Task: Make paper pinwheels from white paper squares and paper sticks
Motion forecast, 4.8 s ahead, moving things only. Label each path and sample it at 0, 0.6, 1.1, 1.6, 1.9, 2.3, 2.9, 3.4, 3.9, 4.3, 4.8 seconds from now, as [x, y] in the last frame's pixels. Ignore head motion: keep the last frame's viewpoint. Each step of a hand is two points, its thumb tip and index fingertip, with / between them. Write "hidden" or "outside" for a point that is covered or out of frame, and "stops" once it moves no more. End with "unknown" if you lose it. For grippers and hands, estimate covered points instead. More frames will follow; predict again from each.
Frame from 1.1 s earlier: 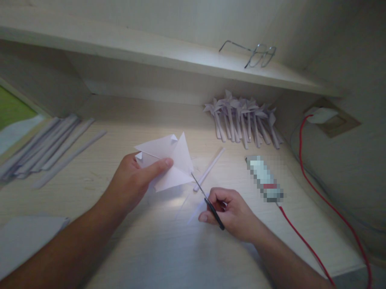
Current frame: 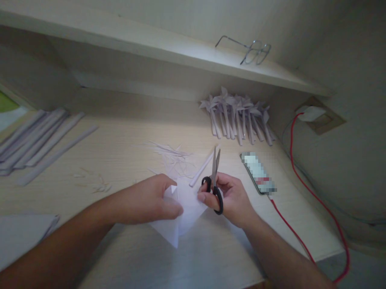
white paper square with diagonal cuts: [182, 207] [186, 179] [182, 173] [185, 176] [186, 177] [183, 174] [186, 176] [185, 175] [159, 150] [163, 154] [163, 155]
black-handled scissors: [214, 181] [225, 171] [222, 178] [220, 176] [221, 175] [226, 179] [222, 180] [219, 179] [204, 191] stops
left hand: [176, 212]/[181, 216] [185, 175]/[189, 167] [191, 175]/[189, 171] unknown
right hand: [198, 198]/[202, 194] [207, 181]/[212, 180] [201, 188]/[205, 183] [200, 186]/[207, 184] [202, 183]/[207, 181] [203, 189]/[208, 179] [202, 187]/[208, 184] [201, 188]/[206, 186] [195, 205]/[196, 201] [193, 206]/[198, 206] [193, 207]/[201, 207]

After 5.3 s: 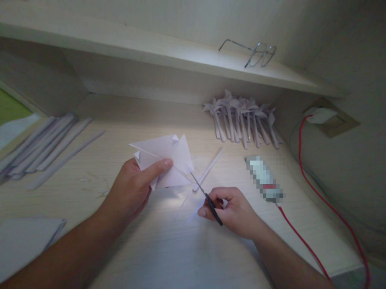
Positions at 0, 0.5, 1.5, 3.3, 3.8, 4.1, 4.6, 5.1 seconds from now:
white paper square with diagonal cuts: [167, 161] [167, 160] [191, 187] hidden [170, 163] [170, 163] [184, 188] [187, 204]
black-handled scissors: [207, 198] [207, 198] [225, 183] [210, 199] [209, 199] [209, 198] [226, 178] [220, 186]
left hand: [173, 161]/[175, 157] [173, 162]/[175, 158] [192, 184]/[193, 176] unknown
right hand: [197, 213]/[209, 216] [198, 214]/[215, 217] [207, 193]/[213, 196] [199, 214]/[214, 218] [198, 215]/[216, 219] [198, 214]/[219, 219] [209, 189]/[211, 185] [205, 201]/[209, 201]

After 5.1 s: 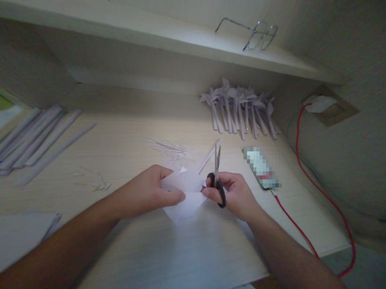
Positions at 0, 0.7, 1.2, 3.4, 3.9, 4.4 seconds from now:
white paper square with diagonal cuts: [184, 195] [184, 197] [187, 175] [166, 155] [157, 148] [141, 165]
black-handled scissors: [217, 177] [221, 182] [225, 172] [208, 190] [224, 172] [219, 183]
left hand: [184, 197]/[184, 201] [182, 201]/[181, 206] [186, 171]/[188, 171] [171, 158]/[170, 155] [163, 147]/[160, 146] [147, 169]/[146, 163]
right hand: [202, 192]/[205, 191] [206, 200]/[208, 195] [206, 183]/[210, 184] [197, 206]/[219, 209] [225, 184]/[230, 188] [217, 180]/[216, 180]

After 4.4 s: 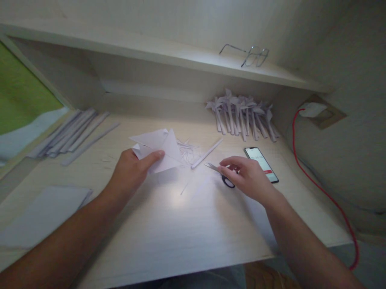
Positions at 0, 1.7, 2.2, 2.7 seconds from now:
white paper square with diagonal cuts: [159, 150] [81, 133] [73, 130] [84, 135]
small toothpick piece: hidden [123, 162] [120, 168] [136, 155]
left hand: [165, 152]/[162, 151] [84, 134]/[84, 140] [73, 132]/[76, 137] [94, 140]/[97, 143]
right hand: [220, 168]/[219, 169] [125, 167]/[122, 164] [121, 167]/[125, 158] [139, 149]/[140, 151]

